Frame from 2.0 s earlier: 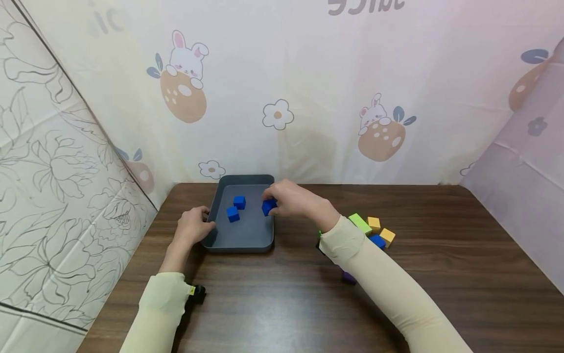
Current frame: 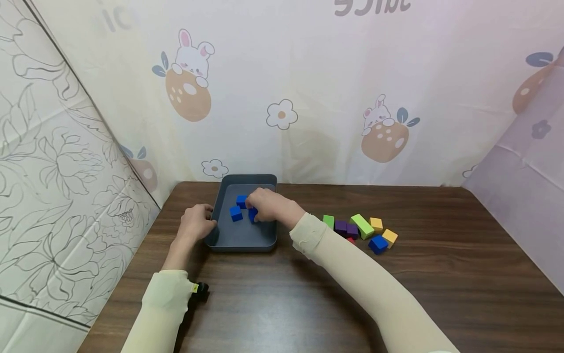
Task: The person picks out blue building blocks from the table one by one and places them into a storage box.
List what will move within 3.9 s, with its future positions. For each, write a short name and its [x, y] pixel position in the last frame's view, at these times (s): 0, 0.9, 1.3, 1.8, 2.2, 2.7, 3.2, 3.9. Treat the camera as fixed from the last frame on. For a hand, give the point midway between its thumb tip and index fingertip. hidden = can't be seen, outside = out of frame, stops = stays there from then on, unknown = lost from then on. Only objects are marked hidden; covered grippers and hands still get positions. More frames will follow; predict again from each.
right hand: [259, 216] [266, 213] [277, 218] [287, 223] [297, 224] [309, 223] [333, 225] [368, 237]

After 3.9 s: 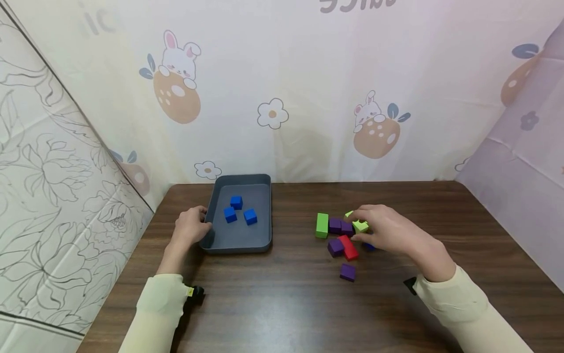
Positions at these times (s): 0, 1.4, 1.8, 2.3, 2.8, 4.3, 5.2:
blue cube block: [371, 245] [365, 242] [365, 243] [366, 248] [366, 248] [362, 235] [352, 228]
right hand: [361, 234] [369, 248] [368, 251] [369, 255] [370, 255] [366, 242] [357, 233]

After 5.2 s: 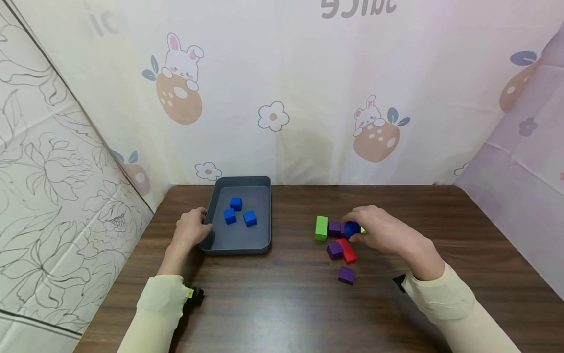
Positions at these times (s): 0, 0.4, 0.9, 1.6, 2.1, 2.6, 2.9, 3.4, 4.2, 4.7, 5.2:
blue cube block: [352, 230] [342, 226] [320, 219] [288, 212] [267, 217] [256, 220] [249, 220] [242, 226] [238, 231] stops
right hand: [356, 235] [348, 232] [326, 225] [292, 218] [272, 223] [260, 227] [253, 224] [245, 230] [242, 236] stops

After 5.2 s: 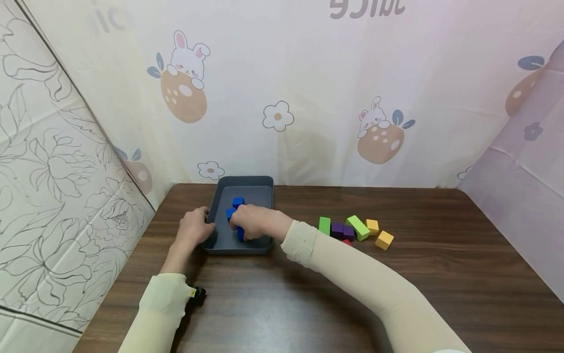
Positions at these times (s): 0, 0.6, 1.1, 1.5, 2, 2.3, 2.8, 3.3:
right hand: [247, 237] [247, 237] [253, 230] [261, 228] [268, 226] [273, 227] [285, 219] [311, 210]

